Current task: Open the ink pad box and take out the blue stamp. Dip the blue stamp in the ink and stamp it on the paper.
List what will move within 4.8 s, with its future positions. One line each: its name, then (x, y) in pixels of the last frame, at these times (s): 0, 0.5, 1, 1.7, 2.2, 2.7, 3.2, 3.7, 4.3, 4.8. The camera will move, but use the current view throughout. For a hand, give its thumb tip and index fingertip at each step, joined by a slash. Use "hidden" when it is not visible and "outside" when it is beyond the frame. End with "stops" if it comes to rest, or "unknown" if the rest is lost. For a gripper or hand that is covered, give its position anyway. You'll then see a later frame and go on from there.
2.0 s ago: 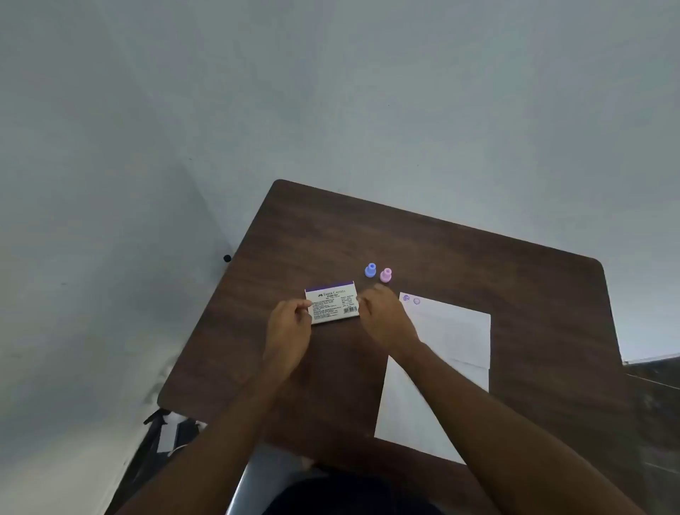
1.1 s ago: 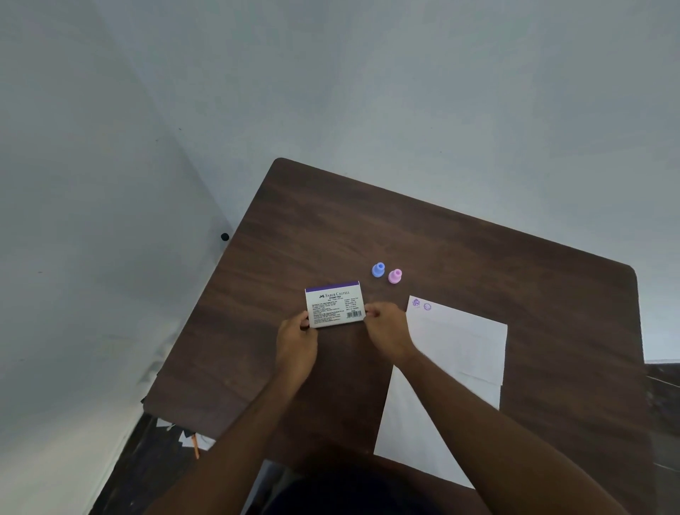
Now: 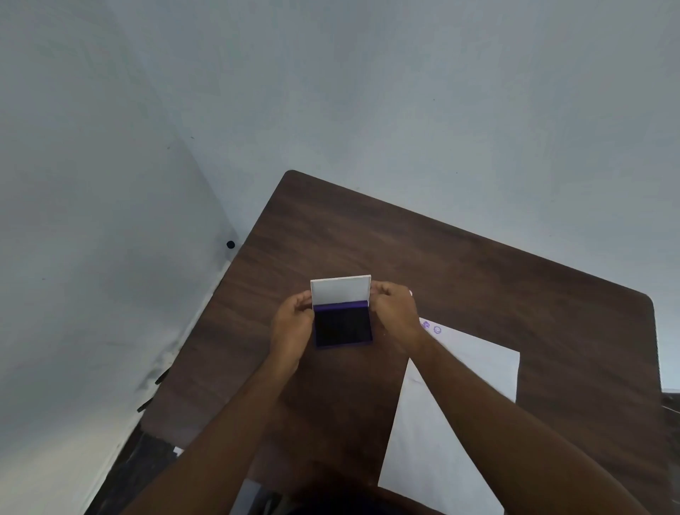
blue stamp: hidden hidden hidden (384, 289) (389, 300) (393, 308) (394, 309) (394, 308) (355, 311) (350, 306)
blue stamp cap: hidden hidden hidden hidden (381, 299) (383, 306) (383, 306) (375, 308) (289, 334) (290, 332)
left hand: (312, 314)/(318, 292) (310, 305)/(310, 288) (311, 306)/(313, 289) (327, 317)/(338, 299) (366, 303)/(365, 287) (382, 310)/(379, 294) (383, 310)/(382, 295) (374, 316)/(375, 299) (292, 344)/(290, 327) (290, 342)/(284, 323)
right hand: (372, 299)/(363, 289) (359, 297)/(358, 279) (360, 294)/(358, 280) (389, 284)/(389, 289) (387, 303)/(388, 294) (389, 309)/(390, 300) (391, 310)/(391, 302) (393, 308)/(389, 302) (364, 314)/(348, 306) (356, 307)/(336, 299)

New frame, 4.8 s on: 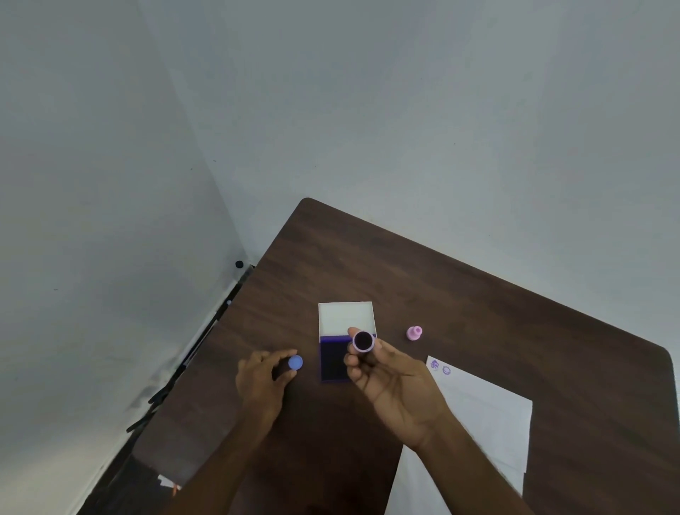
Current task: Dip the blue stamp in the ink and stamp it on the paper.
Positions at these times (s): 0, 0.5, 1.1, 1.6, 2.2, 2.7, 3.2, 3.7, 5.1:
blue stamp: (363, 342) (369, 336) (375, 334) (379, 338) (365, 356) (350, 360) (346, 363) (345, 362) (446, 376)
left hand: (295, 372)/(291, 351) (351, 353)/(345, 319) (379, 350)/(367, 316) (381, 356)/(373, 317) (364, 369)/(359, 344) (337, 383)/(319, 335) (336, 383)/(326, 334) (335, 383)/(325, 335) (416, 396)/(406, 361)
right hand: (369, 344)/(348, 334) (375, 338)/(354, 325) (381, 337)/(359, 324) (382, 341)/(358, 324) (371, 357)/(359, 348) (345, 365)/(349, 357) (340, 367)/(345, 358) (338, 367)/(344, 358) (452, 376)/(435, 369)

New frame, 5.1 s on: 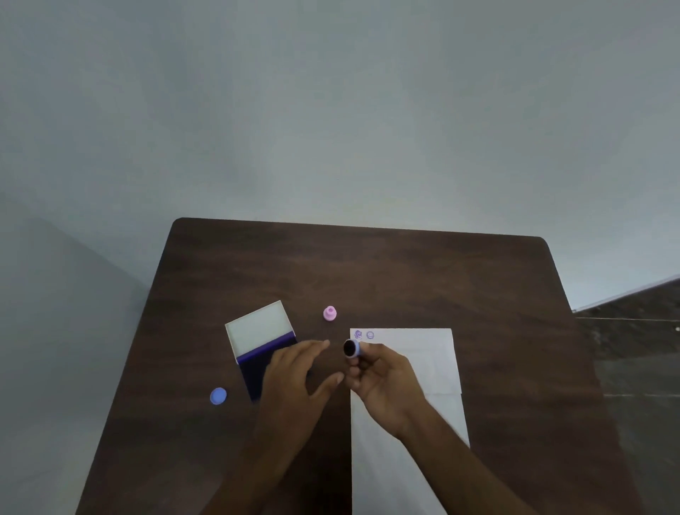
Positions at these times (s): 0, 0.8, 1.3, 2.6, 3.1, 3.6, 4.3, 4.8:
blue stamp: (353, 348) (417, 350) (399, 337) (383, 336) (383, 335) (382, 334) (406, 337) (403, 335)
left hand: (336, 378)/(318, 348) (402, 367)/(384, 336) (381, 375)/(376, 340) (368, 365)/(371, 332) (367, 365)/(373, 332) (367, 364)/(374, 330) (372, 358)/(377, 332) (378, 346)/(376, 327)
right hand: (357, 347)/(343, 346) (421, 349)/(404, 346) (395, 338)/(400, 338) (374, 340)/(383, 335) (376, 337)/(383, 336) (374, 334)/(382, 334) (400, 333)/(404, 341) (397, 331)/(401, 337)

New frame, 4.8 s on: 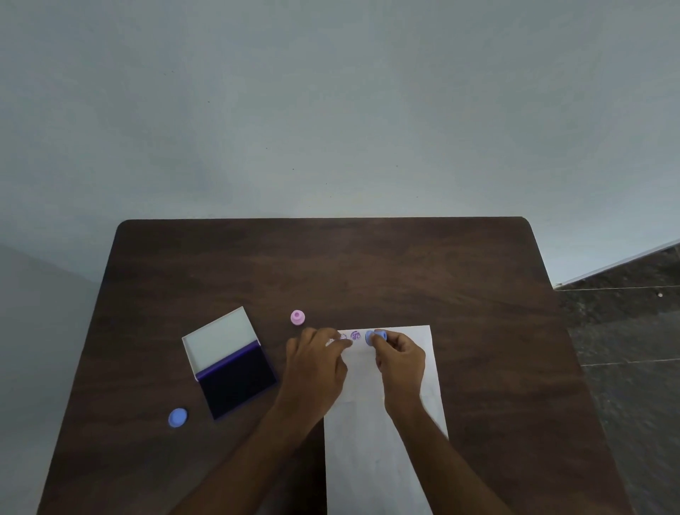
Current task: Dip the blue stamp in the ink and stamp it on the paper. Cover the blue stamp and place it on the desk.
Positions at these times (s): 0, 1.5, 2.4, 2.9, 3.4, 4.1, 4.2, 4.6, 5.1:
blue stamp: (376, 337) (227, 380) (209, 384) (211, 384) (206, 387) (207, 381) (206, 380) (197, 383) (199, 379)
blue stamp cap: (177, 417) (175, 421) (189, 392) (198, 387) (198, 389) (197, 382) stops
left hand: (348, 352)/(347, 331) (193, 426)/(174, 408) (195, 397)/(189, 370) (204, 393)/(197, 380) (203, 392)/(197, 381) (195, 388)/(197, 371) (194, 387)/(195, 370) (189, 387)/(190, 369) (189, 384)/(182, 359)
right hand: (370, 333)/(375, 338) (237, 376)/(242, 362) (217, 382)/(222, 371) (219, 384)/(223, 374) (215, 385)/(215, 377) (217, 380)/(218, 370) (216, 378)/(218, 368) (212, 379)/(211, 369) (217, 374)/(215, 364)

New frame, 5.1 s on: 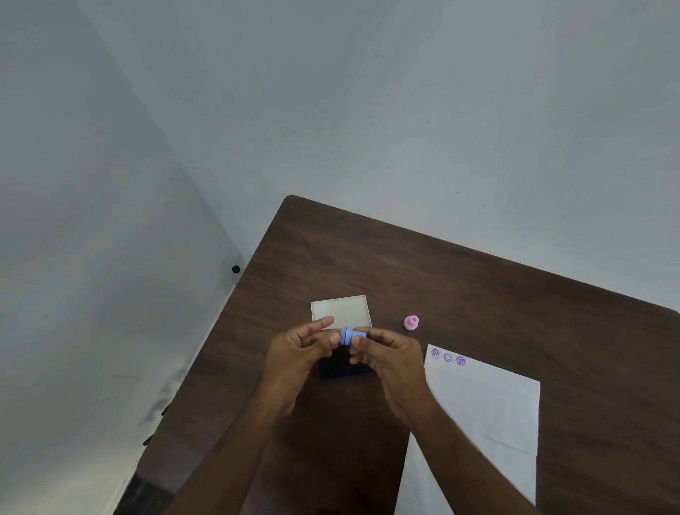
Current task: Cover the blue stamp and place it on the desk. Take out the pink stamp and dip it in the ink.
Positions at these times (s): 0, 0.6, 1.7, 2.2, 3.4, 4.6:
blue stamp: (354, 337) (354, 334) (407, 311) (399, 313) stops
blue stamp cap: (343, 337) (346, 334) (398, 312) hidden hidden hidden
pink stamp: (411, 322) (411, 322) hidden hidden (411, 323) (404, 334)
left hand: (339, 338)/(334, 316) (342, 344)/(341, 320) (376, 324)/(377, 317) (372, 318)/(379, 313) (388, 320)/(387, 311) (397, 338)/(397, 320)
right hand: (356, 340)/(354, 331) (355, 337)/(353, 329) (407, 311)/(412, 305) (398, 308)/(399, 307) (410, 317)/(413, 326) (407, 332)/(406, 324)

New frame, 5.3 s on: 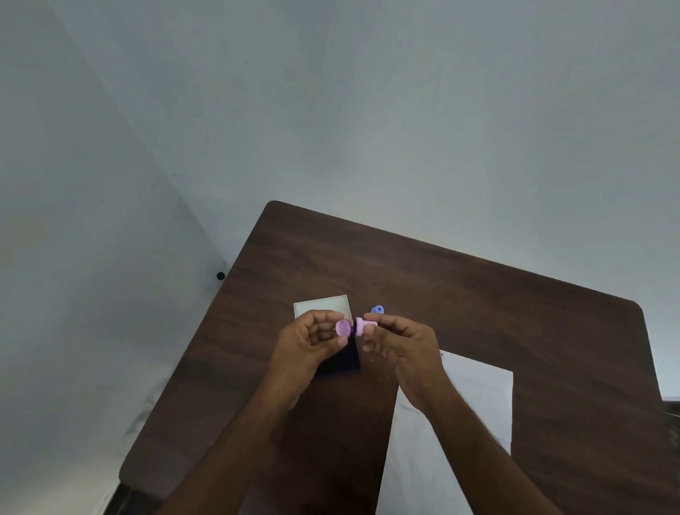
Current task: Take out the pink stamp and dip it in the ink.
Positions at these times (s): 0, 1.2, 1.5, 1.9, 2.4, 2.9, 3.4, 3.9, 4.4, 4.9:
pink stamp: (367, 327) (312, 339) (312, 338) (321, 333) (349, 333) (356, 332) (351, 337) (339, 349) stops
pink stamp cap: (343, 328) (270, 367) (268, 367) stops
left hand: (346, 339)/(341, 317) (273, 375)/(268, 354) (269, 375)/(264, 352) (285, 358)/(280, 341) (355, 348)/(345, 319) (361, 348)/(346, 315) (358, 350)/(351, 325) (328, 379)/(308, 330) (329, 381)/(314, 338) (327, 380)/(314, 337)
right hand: (367, 327)/(365, 315) (322, 342)/(316, 331) (321, 341)/(314, 329) (330, 337)/(320, 326) (353, 334)/(335, 325) (359, 334)/(339, 323) (359, 339)/(341, 331) (337, 347)/(337, 350) (331, 359)/(334, 348) (332, 351)/(336, 348)

